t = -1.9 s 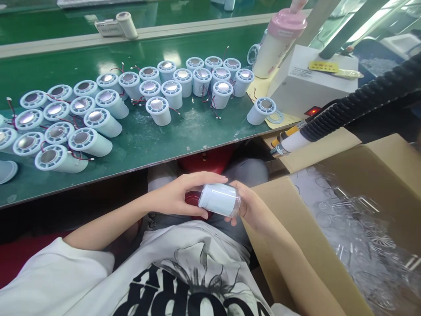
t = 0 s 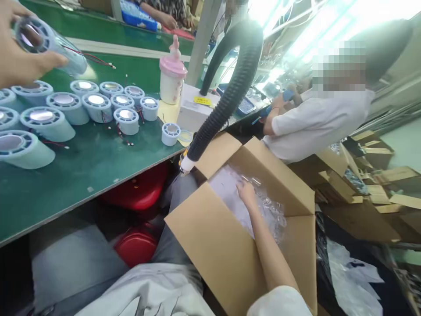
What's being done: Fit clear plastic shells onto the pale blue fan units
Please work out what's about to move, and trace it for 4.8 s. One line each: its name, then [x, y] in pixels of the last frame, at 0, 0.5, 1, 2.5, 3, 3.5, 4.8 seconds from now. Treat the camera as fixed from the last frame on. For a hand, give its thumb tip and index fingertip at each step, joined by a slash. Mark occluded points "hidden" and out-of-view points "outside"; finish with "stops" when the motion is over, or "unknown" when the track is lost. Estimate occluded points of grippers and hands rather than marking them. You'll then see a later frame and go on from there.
pale blue fan unit: [47, 124] [47, 124] [68, 184] [138, 226] [137, 236] [137, 241] [131, 240]
clear plastic shell: hidden hidden [207, 201] [143, 230] [142, 238] [143, 242] [140, 239]

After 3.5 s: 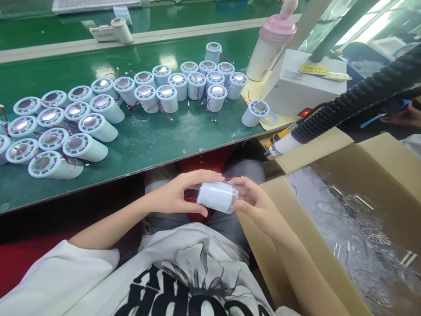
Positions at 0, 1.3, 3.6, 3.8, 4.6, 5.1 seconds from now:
pale blue fan unit: [216, 197] [215, 193] [214, 50] stops
clear plastic shell: [224, 198] [223, 195] [212, 55] stops
pale blue fan unit: [147, 97] [147, 97] [147, 97] [147, 103] [146, 128] [199, 192]
left hand: [205, 217]/[224, 179] [210, 210]/[220, 175] [162, 45]/[149, 50] [158, 86]/[138, 88] [149, 137]/[143, 122] [209, 190]/[213, 179]

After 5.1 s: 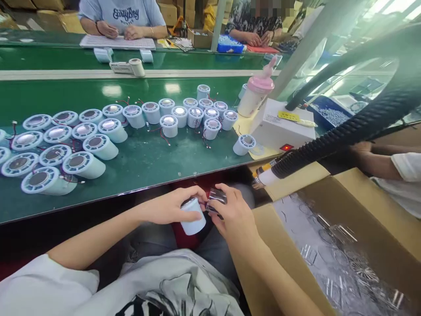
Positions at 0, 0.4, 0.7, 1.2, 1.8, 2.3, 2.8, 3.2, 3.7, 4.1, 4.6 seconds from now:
pale blue fan unit: [192, 217] [202, 210] [208, 211] [239, 194] [229, 202] [244, 187] [250, 183] [248, 190] [244, 188] [243, 188] [242, 185]
clear plastic shell: [217, 201] [213, 213] [216, 214] [247, 200] [237, 206] [250, 195] [253, 190] [251, 196] [248, 194] [249, 197] [245, 192]
left hand: [202, 216]/[207, 205] [202, 231]/[211, 197] [204, 228]/[214, 197] [237, 205]/[241, 184] [225, 216]/[238, 190] [251, 192]/[251, 177] [257, 188]/[257, 176] [257, 192]/[257, 183] [255, 188]/[250, 179] [252, 188]/[247, 180] [254, 184]/[246, 177]
right hand: [215, 211]/[206, 203] [218, 207]/[220, 221] [224, 206]/[225, 215] [242, 211]/[248, 196] [234, 221]/[240, 202] [244, 204]/[254, 193] [247, 200]/[256, 190] [247, 205]/[254, 197] [244, 205]/[252, 195] [241, 206]/[252, 197] [243, 200]/[249, 192]

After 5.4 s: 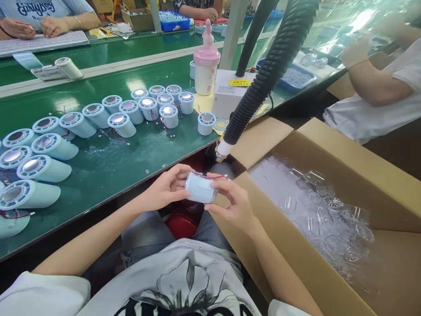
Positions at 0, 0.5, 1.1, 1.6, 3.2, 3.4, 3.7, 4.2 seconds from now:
pale blue fan unit: [200, 188] [191, 208] [187, 215] [202, 184] [222, 237] [249, 249] [268, 270] [260, 264]
clear plastic shell: [207, 190] [199, 209] [195, 216] [208, 189] hidden outside hidden hidden
left hand: [191, 193]/[195, 175] [182, 228]/[197, 188] [176, 240]/[192, 193] [199, 187]/[203, 166] [210, 255]/[219, 212] [240, 271]/[242, 226] [259, 287]/[256, 240] [256, 283]/[249, 242]
right hand: [205, 207]/[209, 186] [201, 227]/[203, 200] [200, 219]/[200, 201] [217, 181]/[210, 182] unknown

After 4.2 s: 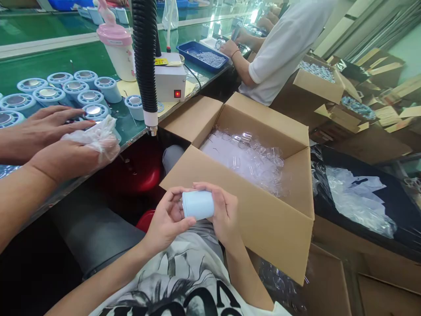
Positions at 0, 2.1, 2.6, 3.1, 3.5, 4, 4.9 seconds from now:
pale blue fan unit: hidden [96, 149] [96, 149] [90, 162] [83, 161] [116, 226] [124, 214]
clear plastic shell: hidden hidden hidden hidden [160, 176] [140, 197] [143, 196]

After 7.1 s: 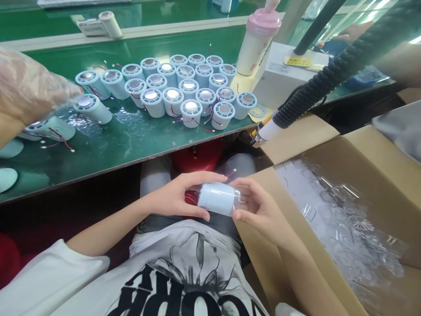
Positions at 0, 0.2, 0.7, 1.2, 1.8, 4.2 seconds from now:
pale blue fan unit: [216, 198] [216, 199] [216, 200] [217, 199] [215, 194] [140, 3]
clear plastic shell: [226, 200] [225, 200] [224, 202] [226, 201] [222, 196] [143, 15]
pale blue fan unit: [191, 112] [191, 112] [191, 112] [191, 112] [191, 112] [202, 145]
left hand: [209, 221]/[227, 179] [206, 223]/[227, 179] [204, 223]/[226, 181] [205, 222]/[228, 185] [209, 216]/[222, 174] [205, 116]/[209, 143]
right hand: [231, 211]/[231, 187] [231, 205]/[229, 187] [234, 184]/[224, 194] [231, 178]/[220, 212] [222, 214]/[224, 187] [268, 193]/[261, 176]

